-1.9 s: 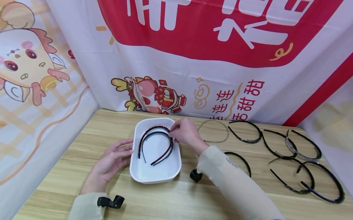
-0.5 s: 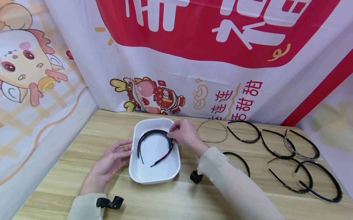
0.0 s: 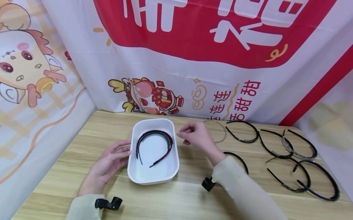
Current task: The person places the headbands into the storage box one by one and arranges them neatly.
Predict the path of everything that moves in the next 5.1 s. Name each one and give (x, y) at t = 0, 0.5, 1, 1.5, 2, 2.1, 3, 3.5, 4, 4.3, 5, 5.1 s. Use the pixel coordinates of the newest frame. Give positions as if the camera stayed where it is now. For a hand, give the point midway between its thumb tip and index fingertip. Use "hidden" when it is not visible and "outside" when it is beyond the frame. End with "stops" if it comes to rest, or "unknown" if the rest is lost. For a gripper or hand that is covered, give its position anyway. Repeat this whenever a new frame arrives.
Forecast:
right hand: (176, 134) (196, 139) (213, 145) (230, 152) (241, 156) (242, 157) (240, 163) (241, 164) (241, 166) (241, 165) (242, 163) (242, 162)

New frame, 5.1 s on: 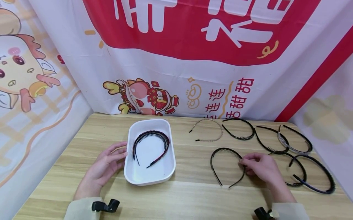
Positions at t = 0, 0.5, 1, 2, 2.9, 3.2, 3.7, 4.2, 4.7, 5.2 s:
black toothed headband: (225, 149) (214, 138) (190, 123) (165, 119) (151, 126) (150, 127) (149, 130) stops
right hand: (238, 159) (227, 149) (203, 136) (177, 130) (160, 133) stops

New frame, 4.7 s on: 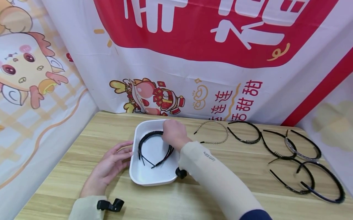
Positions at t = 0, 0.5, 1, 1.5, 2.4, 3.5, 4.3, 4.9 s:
right hand: (164, 136) (164, 134) (162, 127) (171, 126) (196, 133) (221, 138) stops

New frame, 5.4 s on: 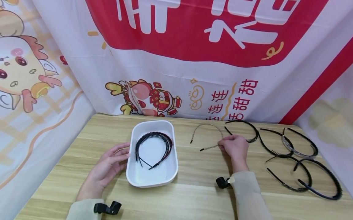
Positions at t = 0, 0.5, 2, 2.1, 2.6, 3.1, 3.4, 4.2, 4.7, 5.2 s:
thin gold beaded headband: (213, 126) (211, 127) (212, 128) (212, 128) (212, 128) (212, 129) (211, 128) (209, 126) (207, 122) (189, 117)
right hand: (218, 141) (217, 143) (218, 142) (219, 142) (218, 141) (217, 141) (216, 141) (216, 140) (214, 137) (198, 131)

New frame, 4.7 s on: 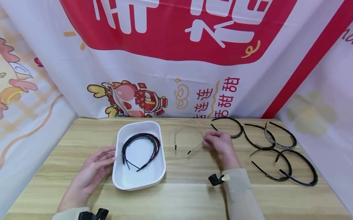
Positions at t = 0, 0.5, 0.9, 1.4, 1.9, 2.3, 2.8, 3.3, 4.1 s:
thin gold beaded headband: (192, 120) (175, 116) (156, 117) (147, 123) (141, 128) (140, 131) stops
right hand: (201, 135) (185, 129) (168, 127) (156, 130) (148, 131) (145, 131) stops

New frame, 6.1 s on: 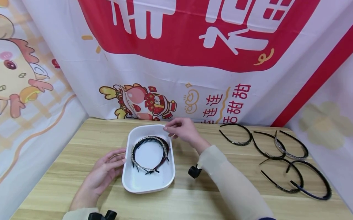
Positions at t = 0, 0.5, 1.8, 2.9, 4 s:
black headband with pale studs: (250, 136) (250, 136) (250, 136) (252, 134) (243, 131)
right hand: (163, 128) (180, 128) (231, 140) (236, 142) (234, 146)

